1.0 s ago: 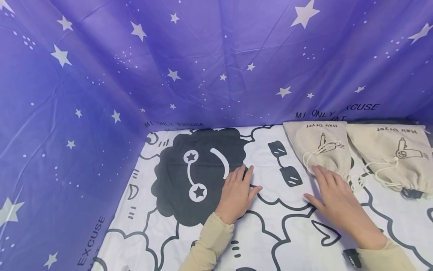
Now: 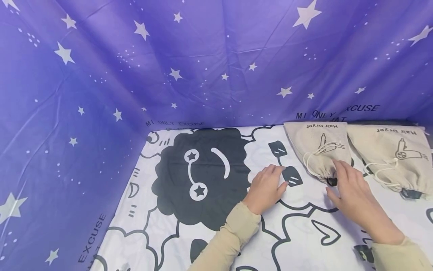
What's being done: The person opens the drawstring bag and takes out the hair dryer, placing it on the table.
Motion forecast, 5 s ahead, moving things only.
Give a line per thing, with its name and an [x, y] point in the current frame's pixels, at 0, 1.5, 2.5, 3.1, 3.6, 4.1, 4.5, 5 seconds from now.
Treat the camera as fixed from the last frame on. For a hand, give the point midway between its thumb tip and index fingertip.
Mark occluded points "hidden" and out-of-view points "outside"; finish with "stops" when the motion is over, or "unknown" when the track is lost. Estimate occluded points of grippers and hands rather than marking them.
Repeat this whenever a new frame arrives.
beige drawstring bag: [321, 148] [321, 148] [320, 147] [320, 146] [320, 146] [318, 147] [317, 146] [310, 147]
dark green hair dryer: [332, 181] [332, 181] [332, 181] [332, 181] [331, 182] [330, 183] [327, 183] [321, 183]
left hand: [291, 176] [320, 173] [331, 178] [334, 172] [333, 175] [332, 176] [328, 177] [322, 175]
right hand: [339, 174] [348, 174] [346, 181] [344, 171] [342, 170] [342, 170] [340, 171] [332, 170]

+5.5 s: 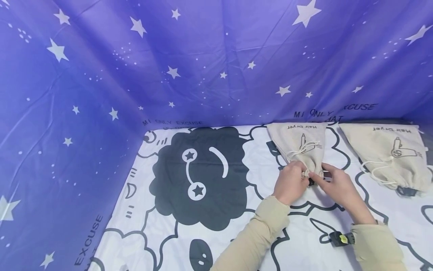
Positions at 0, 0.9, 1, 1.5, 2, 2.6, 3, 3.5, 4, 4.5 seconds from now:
beige drawstring bag: [300, 147] [283, 147] [281, 147] [272, 147] [262, 148] [250, 148] stops
dark green hair dryer: [311, 182] [294, 181] [292, 182] [281, 182] hidden hidden hidden [253, 182] stops
left hand: [313, 175] [295, 175] [293, 175] [283, 174] [272, 176] [260, 176] [258, 177] [256, 177] [256, 175] [253, 175]
right hand: [321, 168] [302, 169] [300, 169] [290, 169] [279, 169] [267, 169] [265, 173] [267, 173] [268, 177] [268, 177]

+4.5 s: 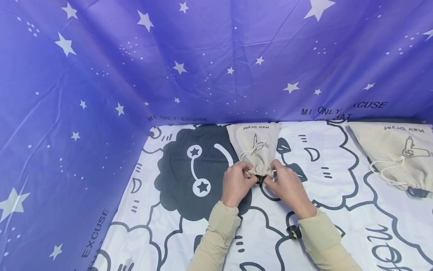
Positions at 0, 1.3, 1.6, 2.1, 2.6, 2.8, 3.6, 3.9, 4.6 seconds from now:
left hand: [259, 173] [251, 171] [248, 171] [243, 171] [242, 171] [240, 171] [237, 172] [237, 172] [233, 172]
right hand: [274, 175] [280, 171] [282, 171] [287, 170] [285, 170] [288, 170] [291, 172] stops

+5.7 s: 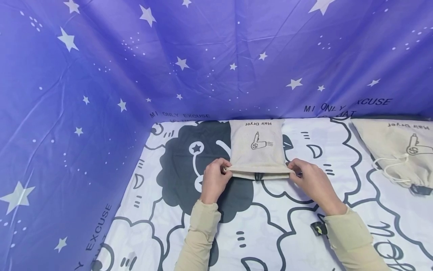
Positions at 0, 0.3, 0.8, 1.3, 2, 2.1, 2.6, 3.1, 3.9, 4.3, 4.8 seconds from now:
beige drawstring bag: [258, 146] [258, 146] [258, 146] [256, 147] [251, 147] [251, 148] [248, 148] stops
dark green hair dryer: [258, 176] [258, 176] [258, 177] [255, 177] [244, 176] [243, 177] [235, 176] [230, 175] [230, 176] [230, 176] hidden
left hand: [235, 170] [235, 170] [234, 168] [230, 166] [221, 159] [221, 158] [217, 154] [213, 150] [213, 155] [216, 155] [213, 150]
right hand: [297, 172] [296, 171] [294, 175] [290, 179] [278, 183] [276, 183] [266, 186] [259, 184] [291, 138] [290, 137] [295, 140]

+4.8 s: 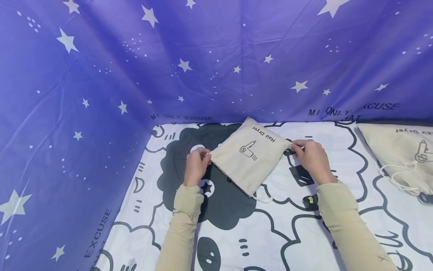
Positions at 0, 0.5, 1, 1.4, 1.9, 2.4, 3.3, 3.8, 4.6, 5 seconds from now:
left hand: [216, 154] [216, 148] [219, 144] [215, 150] [225, 172] [232, 174] [228, 174] [219, 174] [225, 173] [227, 171]
right hand: [299, 145] [303, 151] [304, 159] [304, 153] [300, 151] [298, 156] [306, 156] [309, 156] [298, 146] [297, 147]

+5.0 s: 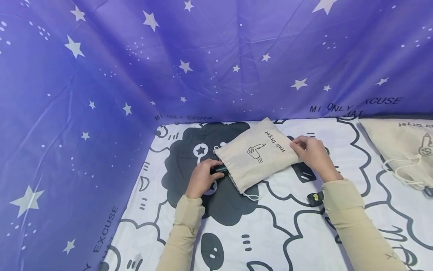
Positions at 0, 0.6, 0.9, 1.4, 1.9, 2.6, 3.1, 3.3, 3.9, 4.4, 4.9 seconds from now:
left hand: [229, 169] [222, 168] [218, 169] [225, 170] [224, 172] [217, 172] [226, 172] [229, 171] [226, 172] [219, 173] [216, 174]
right hand: [298, 144] [303, 144] [305, 143] [301, 146] [306, 151] [306, 149] [301, 151] [301, 149] [307, 148] stops

